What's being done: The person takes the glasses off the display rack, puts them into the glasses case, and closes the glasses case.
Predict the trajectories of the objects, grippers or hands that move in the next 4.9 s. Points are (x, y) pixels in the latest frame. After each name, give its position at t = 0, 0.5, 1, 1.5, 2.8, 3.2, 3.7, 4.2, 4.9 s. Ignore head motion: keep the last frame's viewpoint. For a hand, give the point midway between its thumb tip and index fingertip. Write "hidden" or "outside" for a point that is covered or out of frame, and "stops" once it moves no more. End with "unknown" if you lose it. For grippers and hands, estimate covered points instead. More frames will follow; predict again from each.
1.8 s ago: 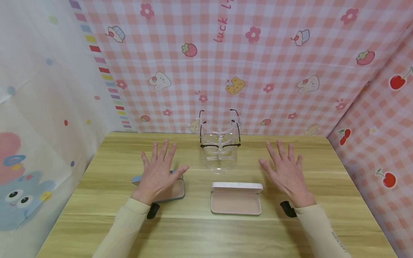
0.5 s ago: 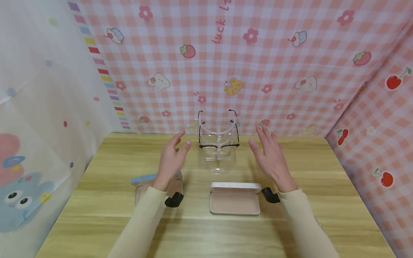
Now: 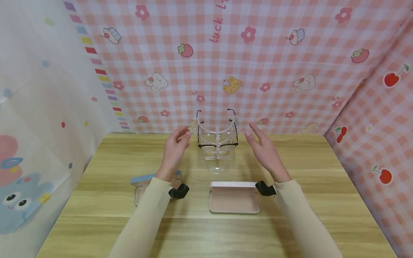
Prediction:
thin metal-framed glasses: (217, 132) (217, 132) (217, 132) (217, 131) (221, 137) (221, 144) (222, 148) (223, 151) (223, 154)
left hand: (189, 129) (193, 131) (196, 132) (197, 132) (198, 134) (197, 137) (198, 143) (199, 146) (199, 151)
right hand: (245, 127) (241, 125) (238, 124) (237, 126) (240, 130) (241, 135) (243, 138) (245, 143) (245, 149)

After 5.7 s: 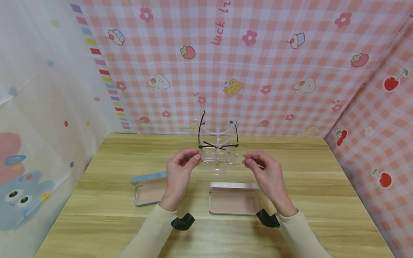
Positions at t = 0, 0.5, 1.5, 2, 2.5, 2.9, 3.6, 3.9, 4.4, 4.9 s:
thin metal-framed glasses: (222, 156) (222, 156) (220, 158) (220, 159) (220, 160) (220, 162) (222, 164) (222, 165) (223, 168) (223, 171)
left hand: (199, 152) (198, 153) (198, 153) (199, 155) (199, 159) (199, 160) (201, 164) (201, 166) stops
right hand: (243, 157) (242, 158) (241, 159) (241, 159) (240, 159) (240, 159) (241, 161) (241, 161) (242, 164) (242, 169)

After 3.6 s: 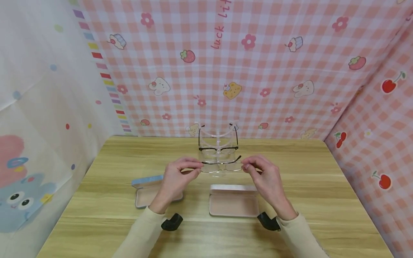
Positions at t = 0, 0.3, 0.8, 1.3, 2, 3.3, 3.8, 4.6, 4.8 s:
thin metal-framed glasses: (222, 166) (222, 167) (223, 170) (223, 173) (227, 183) (230, 198) (232, 201) stops
left hand: (201, 166) (201, 168) (202, 170) (202, 171) (206, 181) (210, 193) (212, 195) stops
right hand: (241, 163) (241, 163) (242, 166) (242, 172) (245, 179) (249, 196) (250, 198) stops

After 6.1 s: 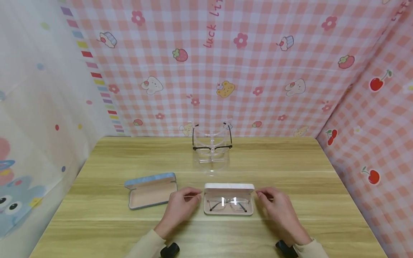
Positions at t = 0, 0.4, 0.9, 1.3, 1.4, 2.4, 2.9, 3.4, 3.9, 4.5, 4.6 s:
left hand: (201, 192) (204, 180) (209, 183) (209, 188) (209, 190) (209, 196) (211, 197) (211, 193) (194, 165) (188, 142) (188, 141)
right hand: (254, 190) (248, 182) (244, 183) (244, 188) (244, 190) (244, 195) (245, 195) (246, 193) (241, 168) (237, 142) (236, 140)

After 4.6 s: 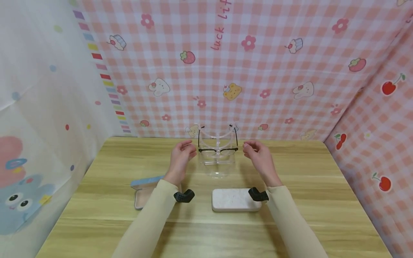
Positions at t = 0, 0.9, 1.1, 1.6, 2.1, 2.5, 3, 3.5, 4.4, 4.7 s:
black half-rim glasses: (218, 150) (218, 151) (218, 151) (218, 152) (218, 155) (218, 162) (217, 170) (218, 174) stops
left hand: (193, 143) (198, 143) (198, 144) (198, 144) (197, 147) (197, 153) (196, 162) (195, 168) stops
right hand: (242, 143) (235, 140) (235, 140) (235, 141) (236, 144) (236, 149) (235, 156) (236, 161) (237, 166) (235, 168)

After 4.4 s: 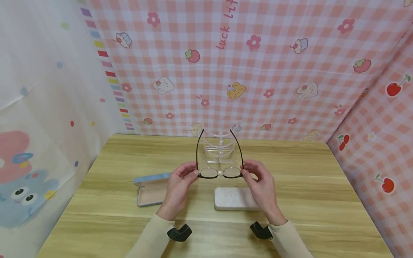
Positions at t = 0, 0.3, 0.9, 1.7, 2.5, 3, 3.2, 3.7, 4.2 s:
right hand: (240, 165) (237, 166) (235, 168) stops

